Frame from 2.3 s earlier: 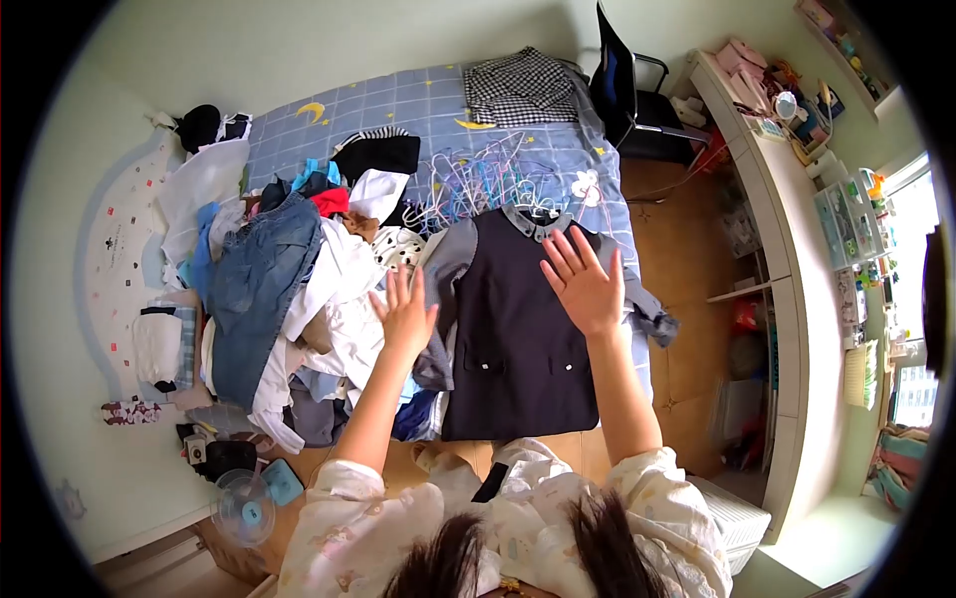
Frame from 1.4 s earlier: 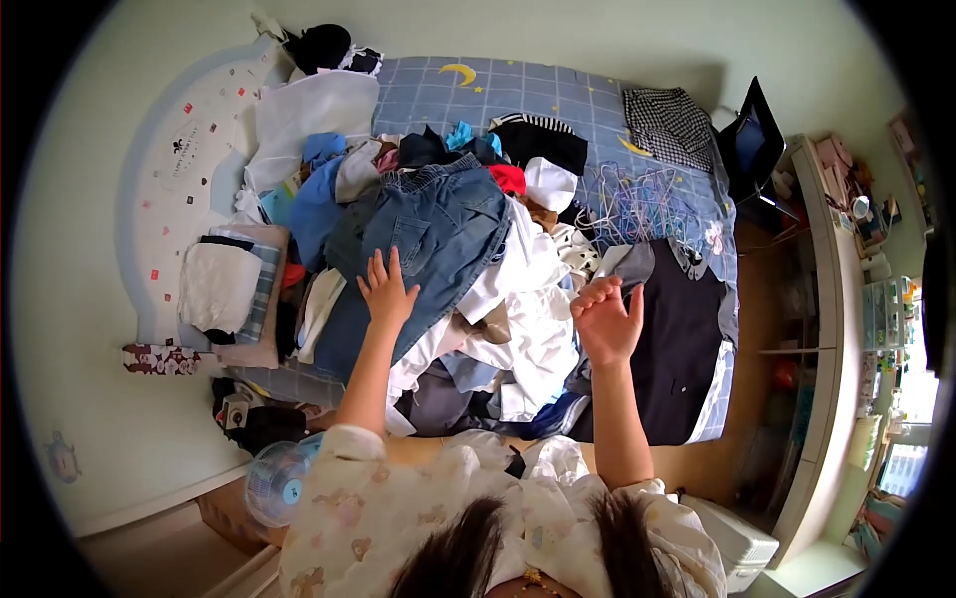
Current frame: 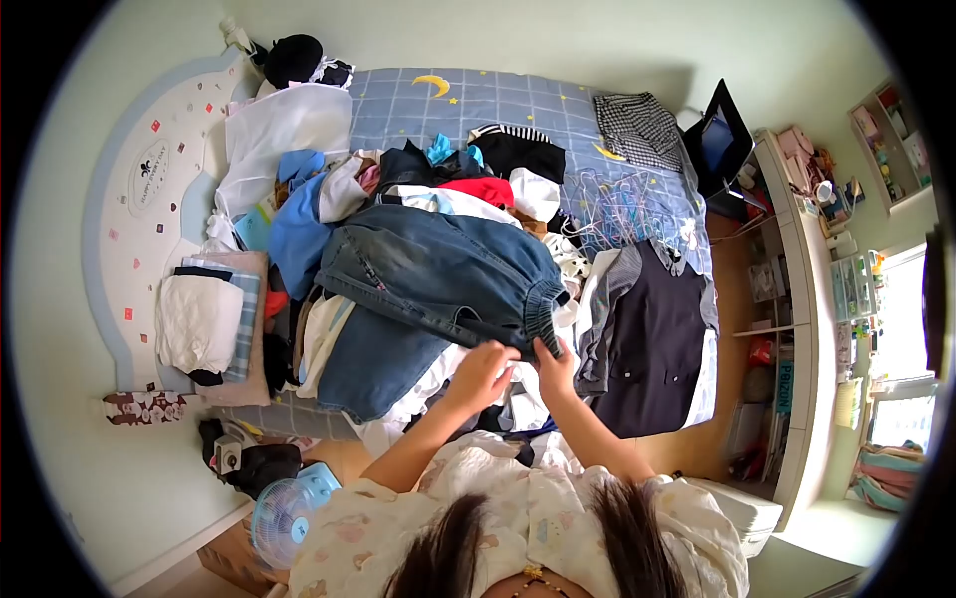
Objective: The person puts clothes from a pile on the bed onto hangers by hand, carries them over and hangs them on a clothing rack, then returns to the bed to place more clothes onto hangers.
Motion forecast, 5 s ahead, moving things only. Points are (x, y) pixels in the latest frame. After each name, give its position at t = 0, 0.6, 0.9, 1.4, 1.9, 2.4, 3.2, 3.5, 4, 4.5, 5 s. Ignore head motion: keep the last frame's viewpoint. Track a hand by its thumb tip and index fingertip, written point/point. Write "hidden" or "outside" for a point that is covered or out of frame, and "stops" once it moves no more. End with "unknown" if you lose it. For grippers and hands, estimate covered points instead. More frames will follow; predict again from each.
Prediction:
blue denim jeans: (433, 284) (438, 342) (450, 365) (552, 503) (585, 498) (574, 485) (535, 360) (527, 343) (515, 351) stops
white clothes hanger: hidden hidden hidden hidden hidden hidden hidden hidden hidden (604, 214) (579, 168)
left hand: (513, 370)/(516, 357) (551, 449)/(559, 412) (551, 432)/(548, 425) (543, 464)/(538, 447) (529, 567)/(532, 558) (508, 572)/(510, 556) (472, 282)/(476, 290) (474, 250)/(473, 252) (487, 256)/(458, 256) stops
right hand: (534, 342)/(536, 337) (553, 502)/(533, 496) (594, 540)/(579, 537) (687, 560)/(680, 563) (720, 507)/(728, 497) (717, 483)/(725, 470) (647, 298)/(651, 286) (621, 274)/(624, 267) (608, 247)/(622, 236) (613, 243)/(619, 243) (619, 192)/(617, 189)

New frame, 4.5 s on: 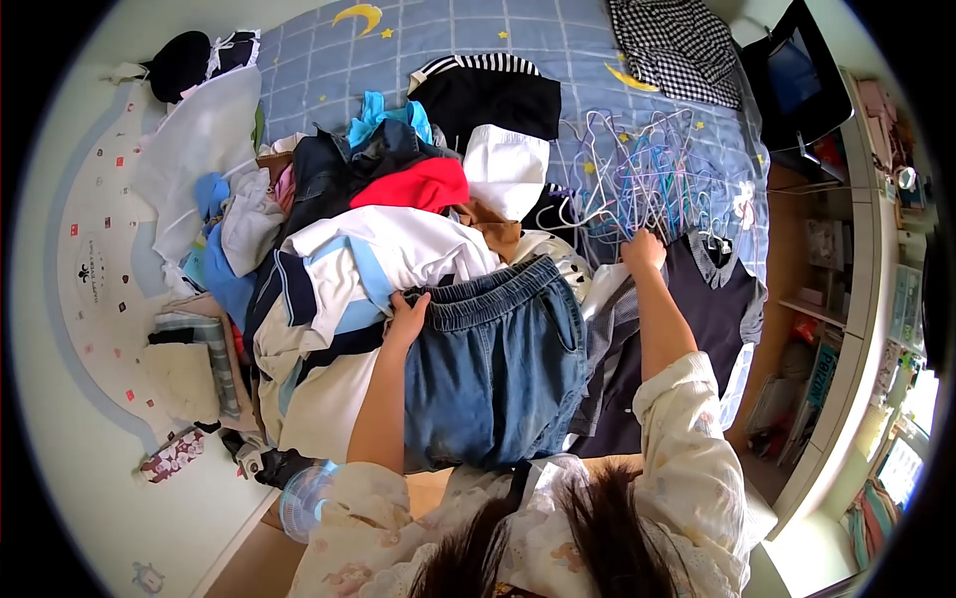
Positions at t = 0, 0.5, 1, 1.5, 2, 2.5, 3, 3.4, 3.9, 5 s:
blue denim jeans: (493, 371) (499, 371) (501, 384) (508, 420) (519, 473) (516, 513) (488, 543) (517, 589) outside (581, 588)
white clothes hanger: (620, 194) (563, 148) (636, 264) (566, 435) (543, 456) (559, 523) (514, 571) outside outside outside
left hand: (427, 294)/(398, 292) (426, 304)/(398, 295) (424, 359)/(405, 339) (463, 455)/(451, 432) (478, 556)/(458, 556) outside outside outside outside outside
right hand: (630, 244)/(639, 241) (637, 199)/(635, 188) (720, 347)/(715, 331) (664, 512)/(665, 509) (602, 494)/(612, 491) (555, 546)/(537, 539) (559, 586)/(569, 573) outside outside outside

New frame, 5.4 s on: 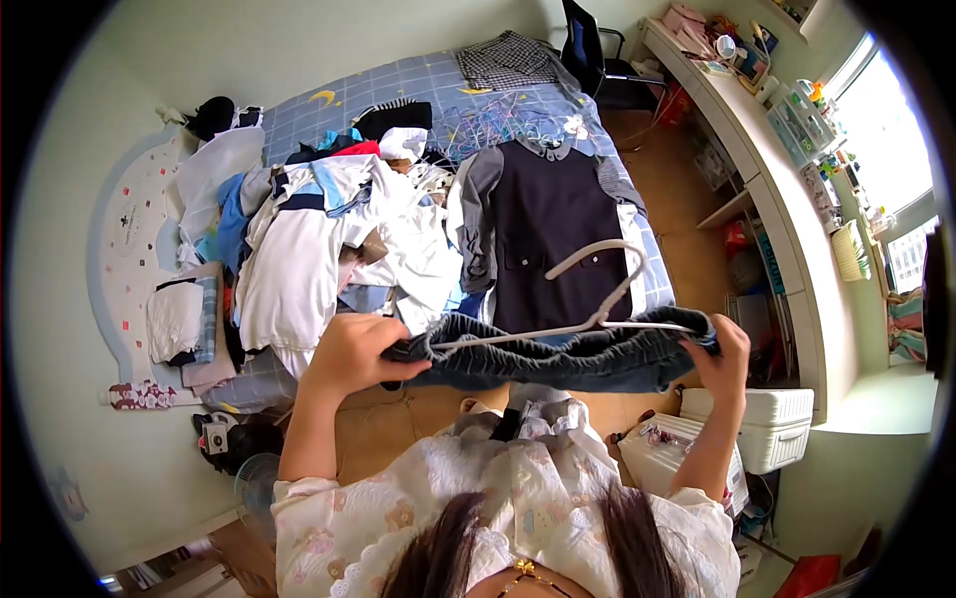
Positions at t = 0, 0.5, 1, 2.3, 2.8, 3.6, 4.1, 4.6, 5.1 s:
blue denim jeans: (553, 363) (574, 221) (537, 209) stops
white clothes hanger: (590, 321) (592, 121) (520, 113) hidden hidden hidden hidden hidden hidden
white polo shirt with navy collar and blue stripes: (299, 247) (299, 247) (299, 247) (318, 270) (306, 277) (336, 273) (395, 318) (373, 354) (378, 398)
left hand: (419, 362)/(397, 341) (488, 141)/(496, 132) (458, 238)/(451, 204) (345, 261)/(345, 259) (278, 230)/(265, 224) (278, 254)/(277, 250) (300, 305)/(293, 261) (269, 385)/(264, 354) (245, 419)/(225, 403)
right hand: (681, 340)/(703, 328) (660, 121)/(668, 120) (545, 176)/(546, 169) (318, 211)/(335, 188) (312, 240)/(325, 229) (358, 228)/(363, 244) (447, 273)/(456, 277) (423, 384)/(433, 343) (486, 376)/(476, 364)

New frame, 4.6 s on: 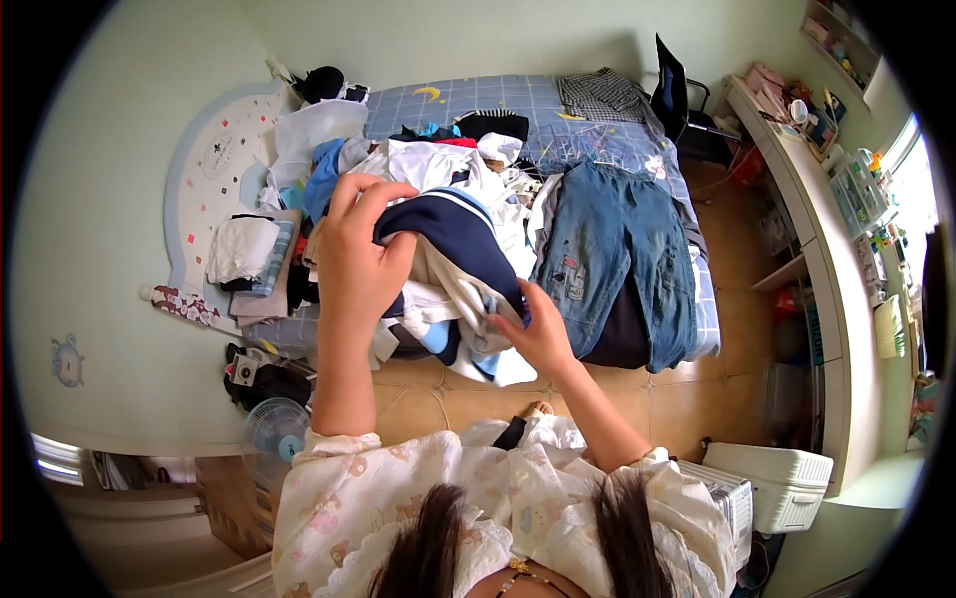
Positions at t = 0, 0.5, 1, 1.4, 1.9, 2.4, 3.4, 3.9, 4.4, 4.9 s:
white polo shirt with navy collar and blue stripes: (456, 284) (402, 346) (368, 365) (375, 273) (433, 181) (437, 189) (436, 185) (432, 126) (407, 153) (372, 279)
light blue clothes hanger: hidden hidden hidden hidden hidden hidden (461, 166) (452, 168) (430, 170) (371, 287)
left hand: (391, 229)/(405, 195) (318, 301)/(310, 274) (322, 344)/(327, 317) (319, 260)/(327, 252) (410, 169)/(388, 153) (419, 196)/(393, 186) (406, 178)/(397, 182) (426, 153)/(422, 150) (388, 190)/(376, 185) (331, 290)/(319, 282)
right hand: (497, 316)/(514, 283) (564, 295)/(560, 277) (537, 297)/(519, 277) (508, 262)/(502, 245) (490, 175)/(497, 170) (551, 183)/(558, 158) (510, 161)/(504, 174) (475, 169)/(465, 182) (476, 159)/(471, 172) (412, 286)/(410, 266)

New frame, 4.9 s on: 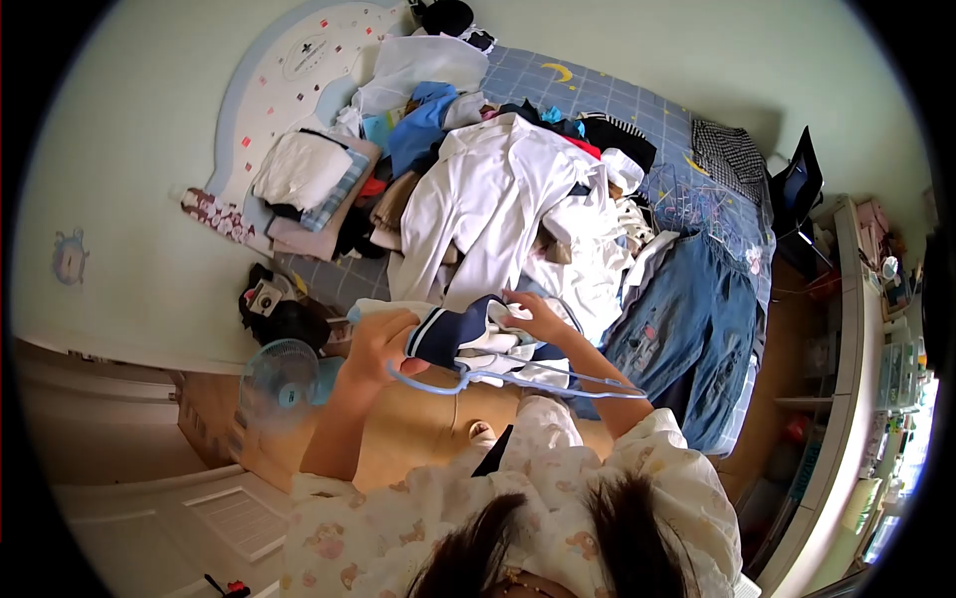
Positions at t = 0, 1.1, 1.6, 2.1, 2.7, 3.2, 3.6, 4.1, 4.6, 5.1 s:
white polo shirt with navy collar and blue stripes: (485, 344) (507, 425) (548, 500) (560, 571) (588, 594) (587, 580) (597, 578) (619, 579) (648, 530) (680, 499)
light blue clothes hanger: (493, 377) (394, 494) outside outside outside outside outside hidden outside (773, 522)
left hand: (439, 362)/(419, 334) (367, 461)/(369, 448) outside/(443, 590) outside outside outside outside outside outside/(622, 597) (667, 518)/(684, 519)
right hand: (503, 321)/(506, 293) outside outside outside outside outside outside outside outside (771, 554)/(778, 551)

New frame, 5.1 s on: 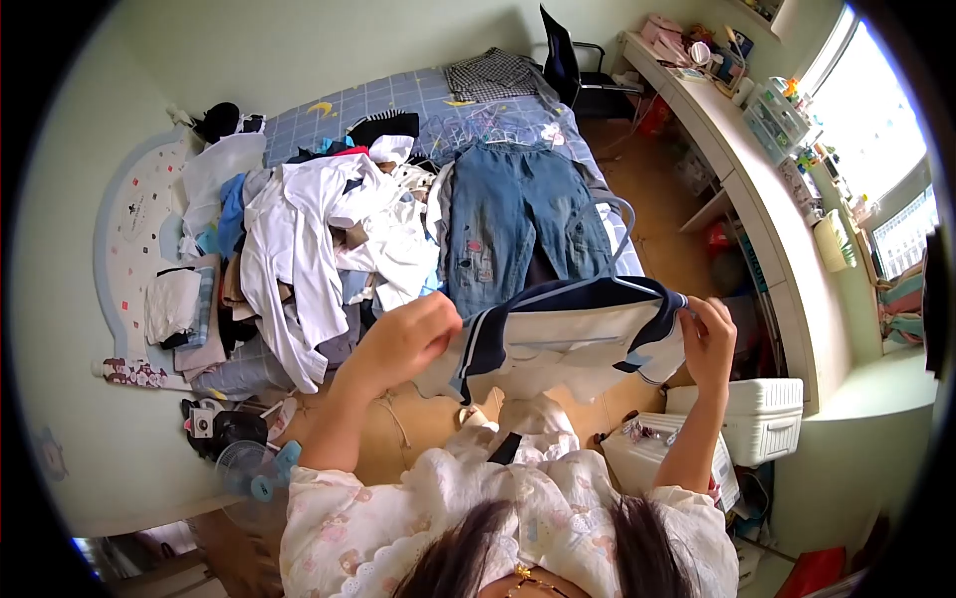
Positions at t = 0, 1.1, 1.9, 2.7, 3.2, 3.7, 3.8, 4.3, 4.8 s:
white polo shirt with navy collar and blue stripes: (560, 344) (499, 199) stops
white long-sleeved shirt: (296, 239) (296, 239) (307, 232) (330, 239) (354, 249) (423, 297) (429, 302) (427, 294) (408, 299)
left hand: (446, 337)/(453, 324) (408, 240)/(398, 219) (260, 233)/(248, 226) (305, 247)/(303, 233) (324, 298)/(322, 286) (339, 298)/(340, 281) (335, 294)/(338, 279) (265, 266)/(263, 260) (278, 294)/(281, 309)
right hand: (683, 314)/(686, 304) (512, 170)/(507, 169) (402, 226)/(401, 228) (350, 219)/(362, 190) (406, 223)/(397, 205) (496, 275)/(472, 244) (504, 271)/(474, 229) (491, 218)/(480, 206) (430, 242)/(444, 225)

